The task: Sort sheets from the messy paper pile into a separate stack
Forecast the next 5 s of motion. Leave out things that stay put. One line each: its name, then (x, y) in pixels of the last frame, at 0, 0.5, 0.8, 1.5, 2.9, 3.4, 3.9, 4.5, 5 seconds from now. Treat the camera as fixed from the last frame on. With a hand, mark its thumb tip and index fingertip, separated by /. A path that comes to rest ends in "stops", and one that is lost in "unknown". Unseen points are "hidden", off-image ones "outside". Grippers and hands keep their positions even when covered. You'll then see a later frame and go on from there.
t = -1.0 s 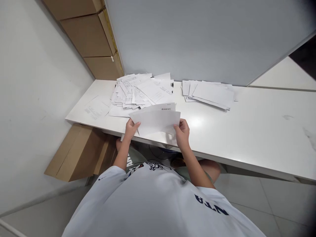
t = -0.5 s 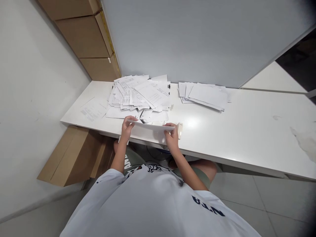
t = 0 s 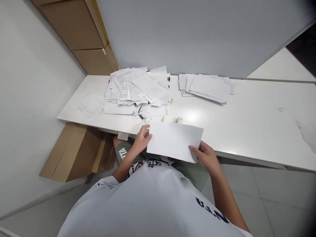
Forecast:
white paper sheets: (174, 141) (202, 154) (207, 154) (205, 150) (206, 86) stops
printed white paper sheets: (150, 88) (150, 88) (150, 88) (150, 88) (150, 88) (151, 87) (160, 92) (179, 97) (177, 97)
left hand: (152, 134)/(151, 128) (168, 142)/(172, 131) (171, 129)/(178, 126) (186, 121)/(192, 122) (174, 119)/(176, 117) (158, 104)/(156, 96) (156, 105)/(159, 100) (164, 104)/(169, 99) (160, 105)/(146, 92)
right hand: (190, 146)/(188, 143) (211, 161)/(210, 158) (216, 161)/(215, 158) (214, 162)/(213, 159) (206, 102)/(207, 102) (203, 102)/(204, 100) (205, 102)/(203, 102) (183, 100)/(178, 101) (182, 102)/(183, 95)

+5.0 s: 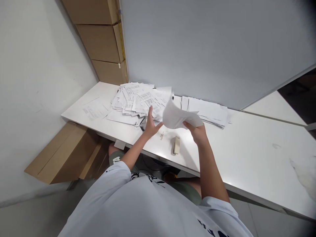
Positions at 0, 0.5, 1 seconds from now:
printed white paper sheets: (180, 117) (148, 138) (144, 137)
left hand: (163, 121)/(152, 107) (130, 132)/(129, 127) (126, 129)/(127, 134)
right hand: (184, 122)/(186, 116) (160, 144)/(164, 137) (159, 142)/(159, 138)

